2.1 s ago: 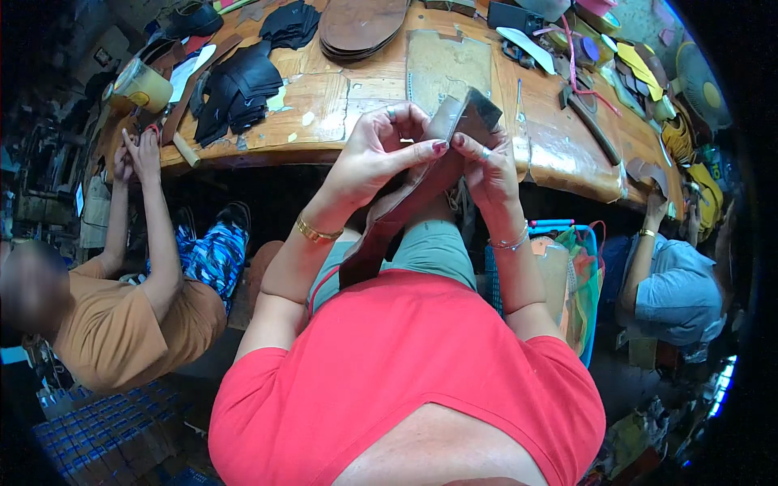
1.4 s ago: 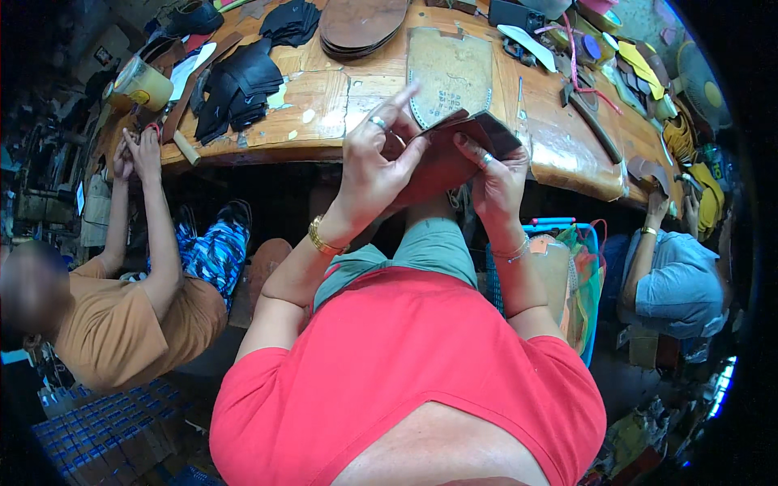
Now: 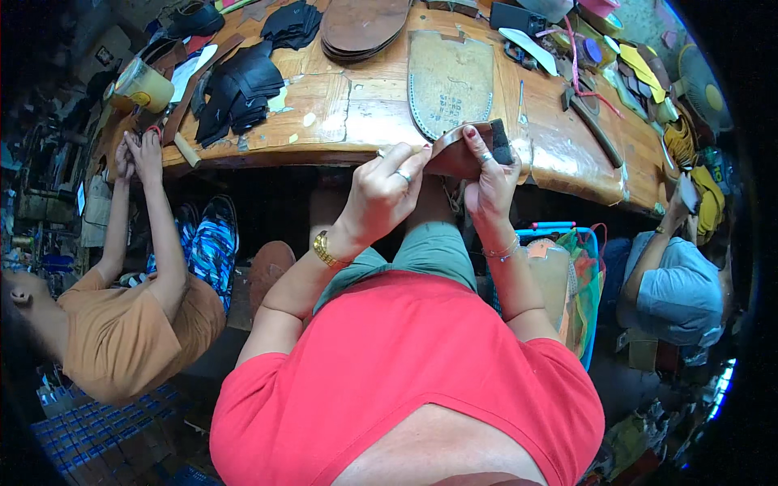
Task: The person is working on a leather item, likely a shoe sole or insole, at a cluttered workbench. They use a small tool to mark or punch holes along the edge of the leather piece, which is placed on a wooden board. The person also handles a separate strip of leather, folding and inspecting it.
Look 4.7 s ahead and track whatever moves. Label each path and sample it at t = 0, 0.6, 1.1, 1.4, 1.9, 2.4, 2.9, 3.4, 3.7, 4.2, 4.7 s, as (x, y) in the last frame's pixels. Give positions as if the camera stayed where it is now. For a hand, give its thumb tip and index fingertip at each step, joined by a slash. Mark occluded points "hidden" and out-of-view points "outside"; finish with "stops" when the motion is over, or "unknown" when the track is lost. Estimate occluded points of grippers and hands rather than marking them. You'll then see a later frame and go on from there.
brown leather strip: (440, 162) (450, 165) (407, 183) (406, 188) (405, 192) (416, 176) (407, 183) (405, 185) (402, 202) (394, 184) (391, 161)
left hand: (417, 164)/(431, 148) (419, 185)/(432, 159) (421, 161)/(429, 155) (428, 161)/(433, 162) (427, 161)/(431, 160) (408, 186)/(413, 172) (412, 193)/(417, 177) (394, 195)/(396, 189) (397, 198)/(397, 191) (380, 172)/(382, 161) (368, 171)/(379, 163)
right hand: (469, 133)/(477, 121) (453, 149)/(461, 131) (453, 142)/(465, 122) (448, 145)/(459, 120) (445, 146)/(454, 116) (478, 133)/(492, 111) (430, 180)/(428, 166) (428, 182)/(433, 178) (415, 194)/(413, 187) (415, 176)/(409, 166) (432, 188)/(413, 162)

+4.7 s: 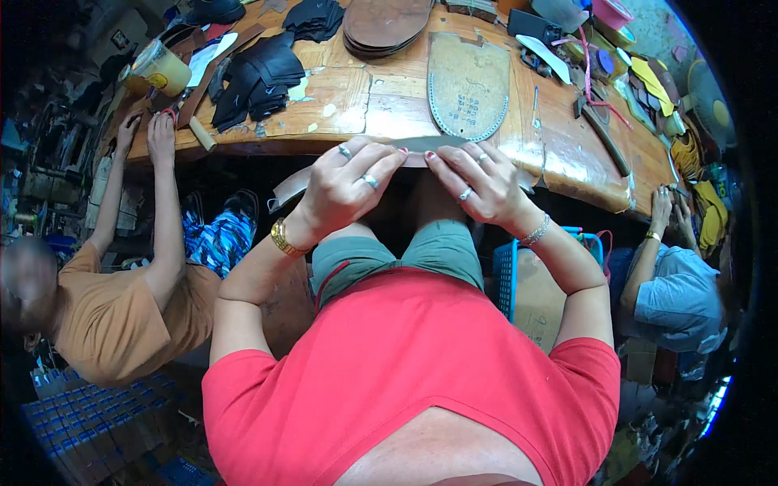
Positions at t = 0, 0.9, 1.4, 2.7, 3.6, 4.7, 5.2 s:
brown leather strip: (413, 153) (230, 162) (175, 158) (179, 167) hidden hidden hidden
thin marking pen: (536, 104) (533, 99) (532, 97) (536, 81) (523, 82) (520, 111) (518, 106)
left hand: (389, 162)/(402, 153) (181, 190)/(189, 164) (145, 178)/(143, 165) (152, 165)/(129, 179) (434, 120)/(433, 76) stops
right hand: (451, 181)/(434, 155) (493, 80)/(488, 74) (535, 106)/(544, 112) (536, 72)/(535, 68) (497, 83)/(510, 75) (491, 117)/(508, 98) (490, 118)/(506, 100)

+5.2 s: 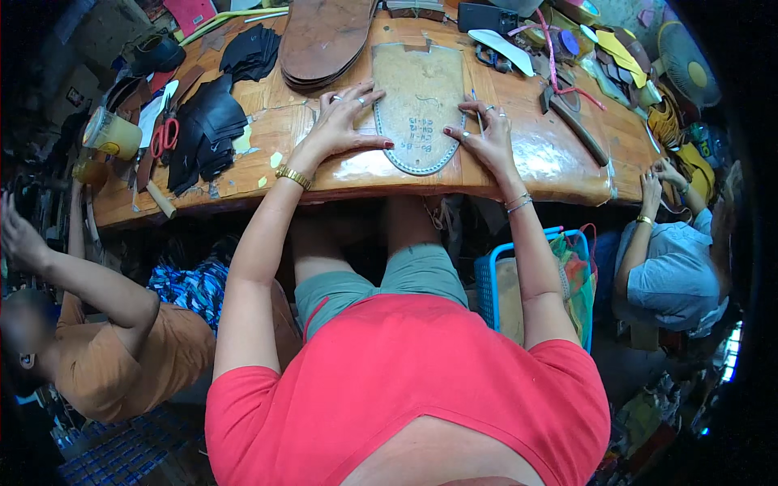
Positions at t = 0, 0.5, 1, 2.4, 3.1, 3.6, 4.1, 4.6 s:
thin marking pen: (478, 112) (473, 90) (474, 89) (465, 76) (434, 20) (393, 26) (401, 26) (412, 31)
left hand: (387, 147)/(384, 93) (386, 147)/(384, 94) (387, 149)/(382, 95) (408, 126)/(396, 79) (411, 126)/(399, 74) stops
right hand: (448, 131)/(464, 108) (451, 104)/(463, 89) (448, 98)/(460, 83) (446, 96)/(460, 81) (419, 21)/(412, 21) (383, 32)/(382, 31) (395, 32)/(394, 30) (410, 42)/(409, 37)

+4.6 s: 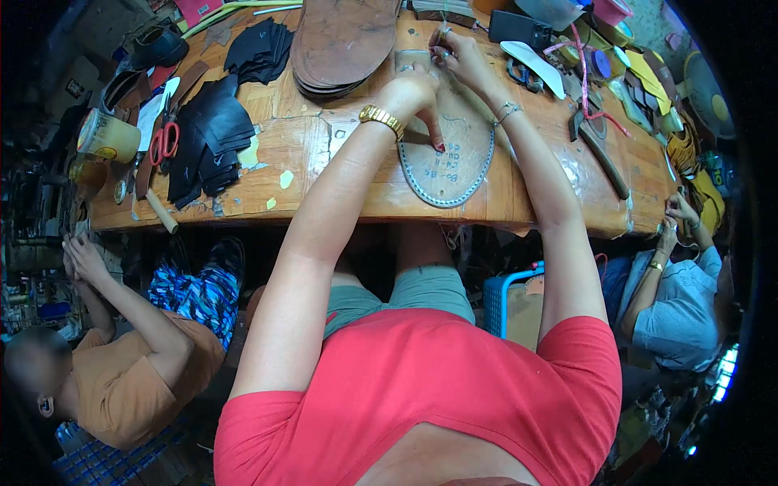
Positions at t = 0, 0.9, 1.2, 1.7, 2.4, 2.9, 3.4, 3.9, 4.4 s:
thin marking pen: (440, 38) (468, 41) (472, 40) (478, 42) (469, 39) (505, 52) (514, 121) (513, 122) (504, 122)
left hand: (434, 147)/(425, 83) (431, 146)/(459, 81) (433, 147)/(462, 82) (433, 147)/(462, 81) (432, 146)/(463, 82) (434, 146)/(462, 82) (432, 144)/(458, 80) stops
right hand: (437, 49)/(436, 44) (466, 44)/(465, 43) (469, 44)/(468, 44) (472, 45)/(473, 45) (468, 43)/(468, 42) (499, 56)/(498, 56) (512, 115)/(508, 121) (511, 117)/(504, 119) (499, 121)/(498, 123)

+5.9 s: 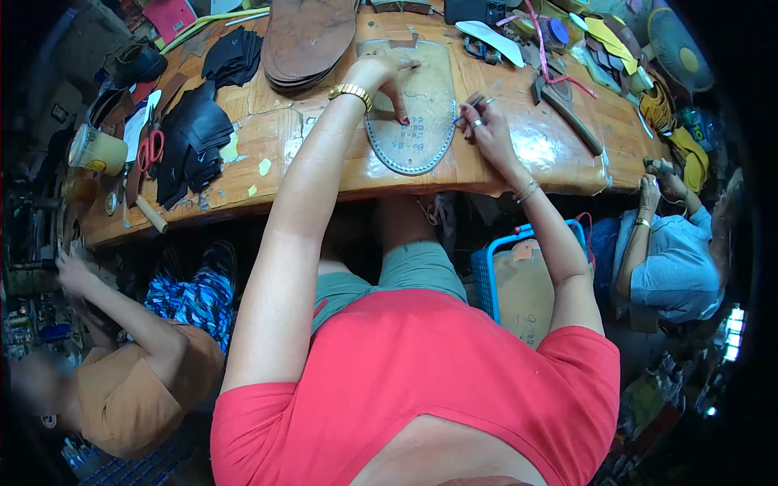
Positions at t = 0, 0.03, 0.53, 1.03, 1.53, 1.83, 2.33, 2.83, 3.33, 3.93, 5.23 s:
thin marking pen: (470, 113) (472, 111) (467, 116) (467, 124) (466, 129) (461, 133) (459, 136) (450, 145) (447, 143) (438, 145) (414, 148)
right hand: (464, 108)/(462, 113) (465, 107)/(462, 113) (462, 115)/(460, 118) (455, 126)/(456, 127) (454, 129)/(455, 132) (450, 134)/(451, 138) (448, 135)/(448, 137) (440, 146)/(443, 146) (437, 143)/(437, 147) (428, 146)/(428, 150) (406, 153)/(407, 153)

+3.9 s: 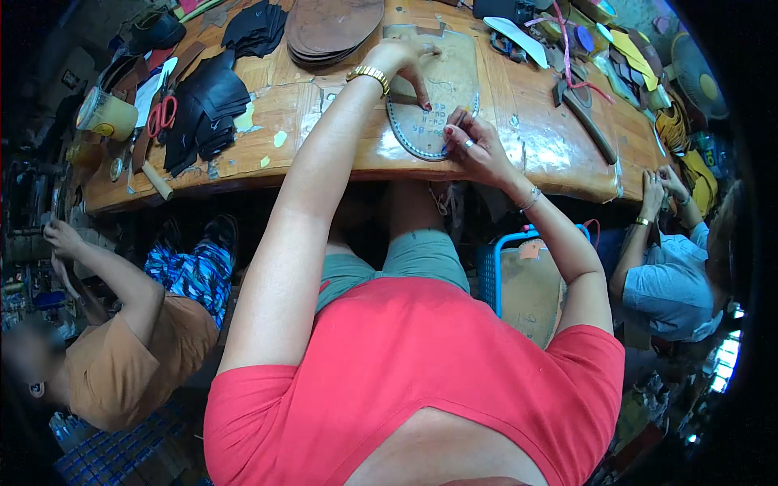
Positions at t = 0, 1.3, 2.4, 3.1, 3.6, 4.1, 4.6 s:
thin marking pen: (457, 134) (434, 134) (418, 127) (417, 110) (417, 102) (407, 101) (415, 86)
left hand: (420, 107)/(436, 49) (420, 105)/(437, 51) (413, 93)/(429, 52) (412, 83)/(425, 51) (404, 62)/(425, 54) (394, 59)/(421, 49) (399, 63)/(425, 53)
right hand: (447, 133)/(447, 138) (425, 137)/(426, 138) (407, 133)/(413, 128) (406, 112)/(408, 114) (407, 103)/(409, 110) (397, 105)/(401, 103) (405, 91)/(407, 97)

